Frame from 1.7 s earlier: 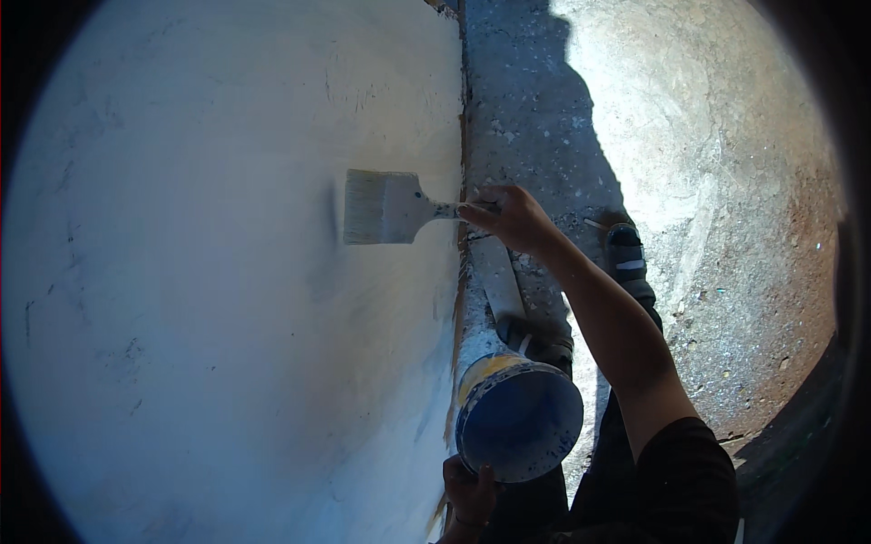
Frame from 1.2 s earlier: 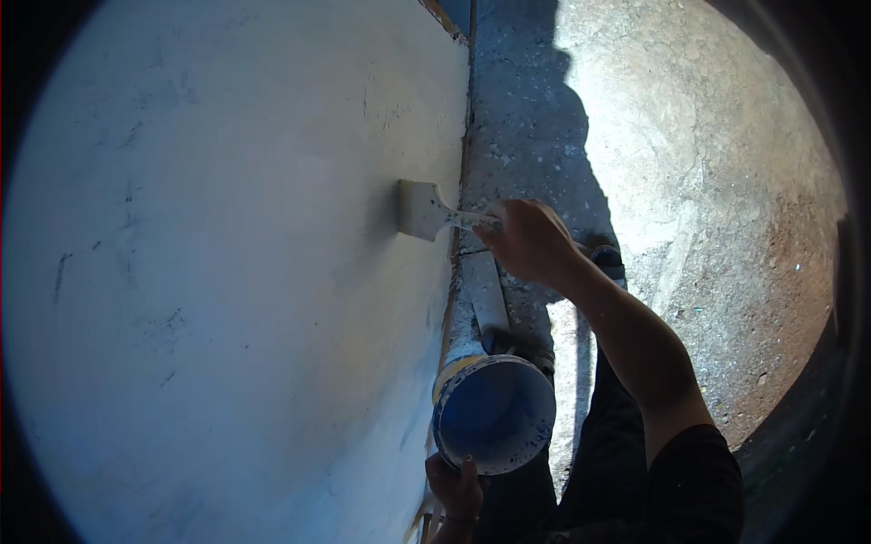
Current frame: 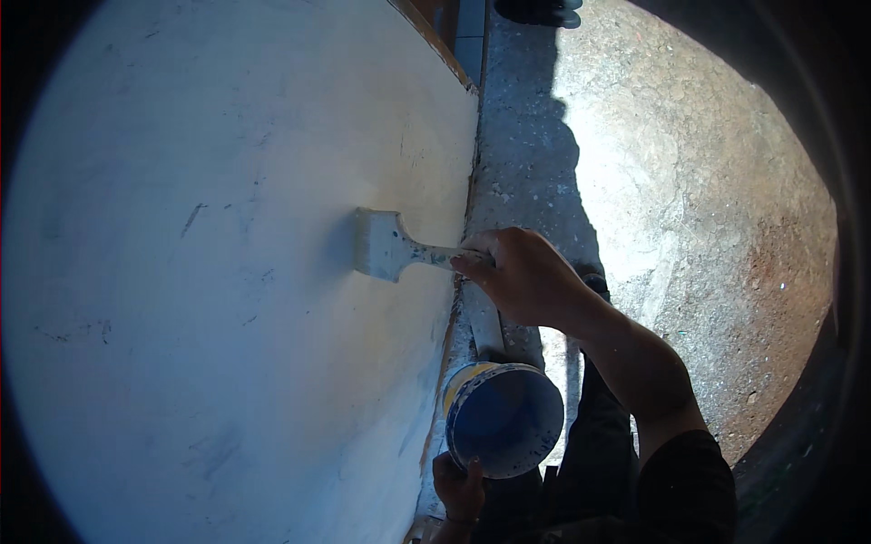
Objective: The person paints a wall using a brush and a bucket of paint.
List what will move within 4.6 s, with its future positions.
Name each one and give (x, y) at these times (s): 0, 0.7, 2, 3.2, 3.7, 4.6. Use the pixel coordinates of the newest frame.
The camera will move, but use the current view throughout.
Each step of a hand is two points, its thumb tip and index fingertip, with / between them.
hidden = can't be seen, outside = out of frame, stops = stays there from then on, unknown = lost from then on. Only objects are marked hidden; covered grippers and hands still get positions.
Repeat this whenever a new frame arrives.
wide paint brush with blue handle: (403, 249) outside hidden hidden hidden (496, 184)
blue paint bucket with yellow label: (502, 418) (454, 492) hidden hidden hidden (478, 415)
left hand: (477, 458)/(462, 456) (420, 529)/(395, 516) outside unknown
right hand: (466, 263)/(475, 260) outside unknown

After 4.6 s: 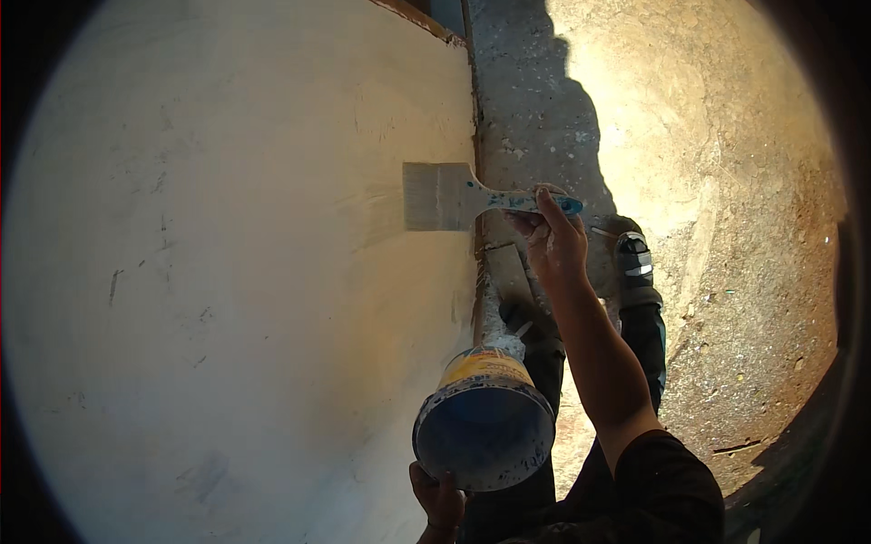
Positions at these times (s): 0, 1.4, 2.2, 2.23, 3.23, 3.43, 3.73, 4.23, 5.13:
wide paint brush with blue handle: (472, 199) (388, 234) (395, 301) (394, 307) (556, 381) (523, 522) (497, 469) (493, 469) (520, 357)
blue paint bucket with yellow label: (485, 424) (491, 435) (479, 448) (479, 449) (492, 455) (481, 442) (492, 442) (491, 452) (470, 443)
left hand: (449, 468)/(438, 467) (452, 470)/(441, 470) (440, 484)/(429, 480) (440, 485)/(428, 480) (457, 490)/(443, 485) (450, 475)/(438, 472) (459, 480)/(448, 474) (478, 487)/(457, 479) (446, 479)/(443, 477)
right hand: (548, 196)/(540, 191) (435, 239)/(438, 231) (440, 300)/(443, 292) (442, 308)/(445, 300) (653, 396)/(651, 379) outside (515, 491)/(511, 480) (516, 483)/(511, 473) (598, 360)/(596, 348)

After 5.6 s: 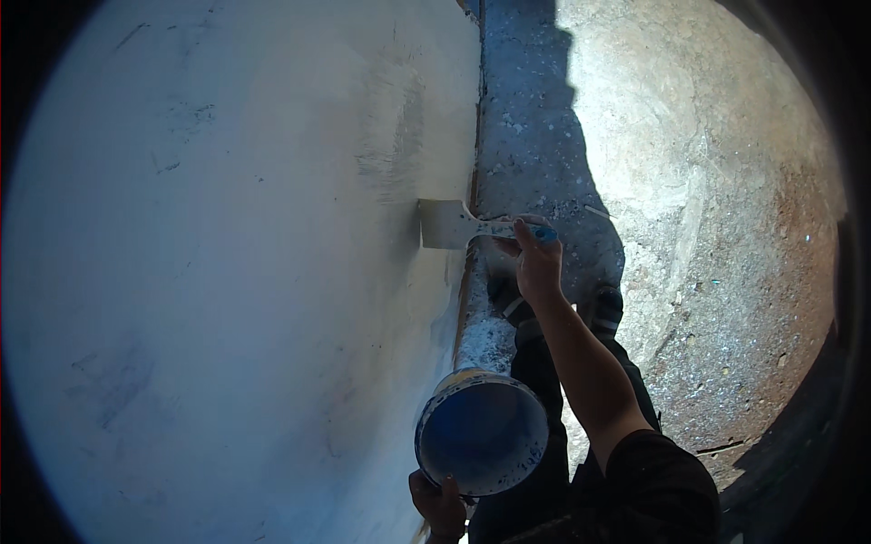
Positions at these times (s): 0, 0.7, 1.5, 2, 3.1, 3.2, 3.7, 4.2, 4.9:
wide paint brush with blue handle: (468, 226) (483, 221) (606, 371) (557, 265) (531, 233) (537, 226) (480, 140) (470, 126) (496, 148)
blue paint bucket with yellow label: (480, 431) (480, 440) (511, 374) (526, 316) (506, 249) (507, 246) (497, 320) (513, 337) (505, 342)
left hand: (445, 475)/(437, 477) (448, 483)/(436, 483) (472, 426)/(452, 423) (499, 384)/(472, 381) (492, 291)/(470, 300) (490, 288)/(469, 298) (472, 361)/(458, 374) (479, 378)/(466, 388) (479, 373)/(462, 398)
right hand: (519, 223)/(515, 220) (531, 224)/(525, 222) (675, 380)/(682, 354) (565, 298)/(565, 269) (554, 264)/(553, 241) (563, 257)/(564, 236) (542, 133)/(535, 132) (494, 138)/(497, 135) (537, 148)/(530, 150)

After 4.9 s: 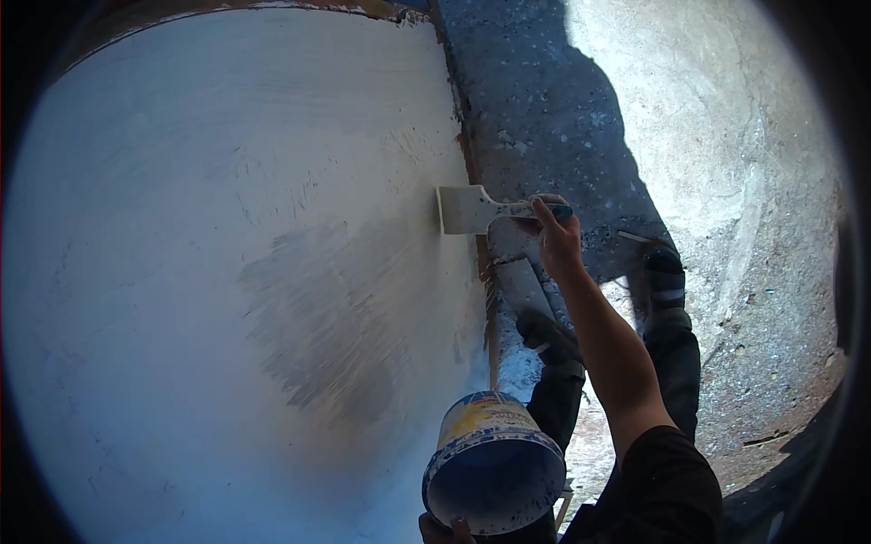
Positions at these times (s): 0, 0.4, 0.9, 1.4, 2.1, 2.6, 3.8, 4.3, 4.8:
wide paint brush with blue handle: (485, 211) (413, 286) (495, 218) (302, 417) hidden hidden hidden hidden hidden
blue paint bucket with yellow label: (493, 468) (504, 478) (499, 474) (488, 541) hidden hidden hidden hidden hidden
left hand: (457, 509)/(446, 520) (462, 520)/(450, 523) (465, 518)/(449, 525) outside unknown
right hand: (539, 202)/(531, 201) (473, 292)/(471, 276) (531, 215)/(528, 212) (376, 446)/(382, 422) unknown

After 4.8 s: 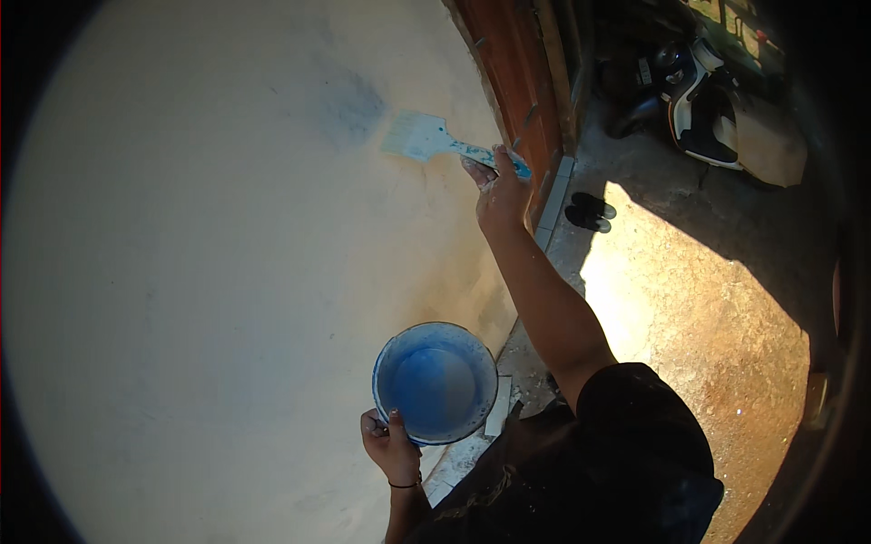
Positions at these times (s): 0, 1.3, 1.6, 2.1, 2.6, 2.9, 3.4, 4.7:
wide paint brush with blue handle: (442, 141) (430, 136) (423, 100) (468, 379) (464, 379) (451, 353) (465, 367) (458, 380)
blue paint bucket with yellow label: (434, 384) (454, 374) (457, 375) (455, 369) (447, 375) (455, 371) stops
left hand: (390, 409)/(388, 419) (416, 398)/(413, 406) (419, 399)/(415, 404) (417, 391)/(409, 393) (422, 398)/(410, 395) (424, 395)/(414, 396) stops
right hand: (500, 148)/(494, 148) (450, 114)/(458, 120) (487, 70)/(484, 73) (507, 385)/(486, 376) (488, 384)/(472, 377) (471, 333)/(468, 321) (494, 358)/(488, 343) (470, 371)/(465, 360)

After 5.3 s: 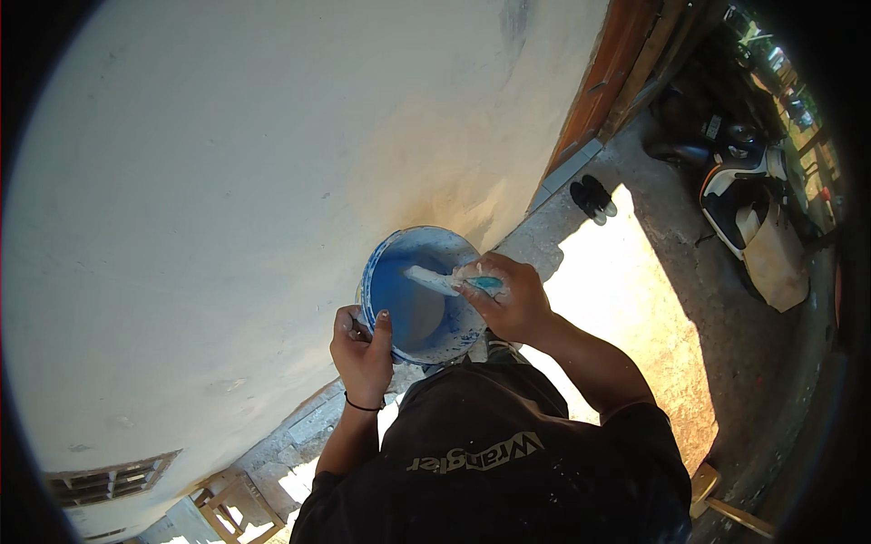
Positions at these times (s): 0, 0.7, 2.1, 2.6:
wide paint brush with blue handle: (446, 283) (547, 122) (527, 75) (520, 150)
left hand: (383, 313)/(373, 317) (362, 317)/(356, 324) stops
right hand: (459, 294)/(463, 278) (599, 164)/(585, 157) (574, 81)/(576, 84) (561, 174)/(555, 172)

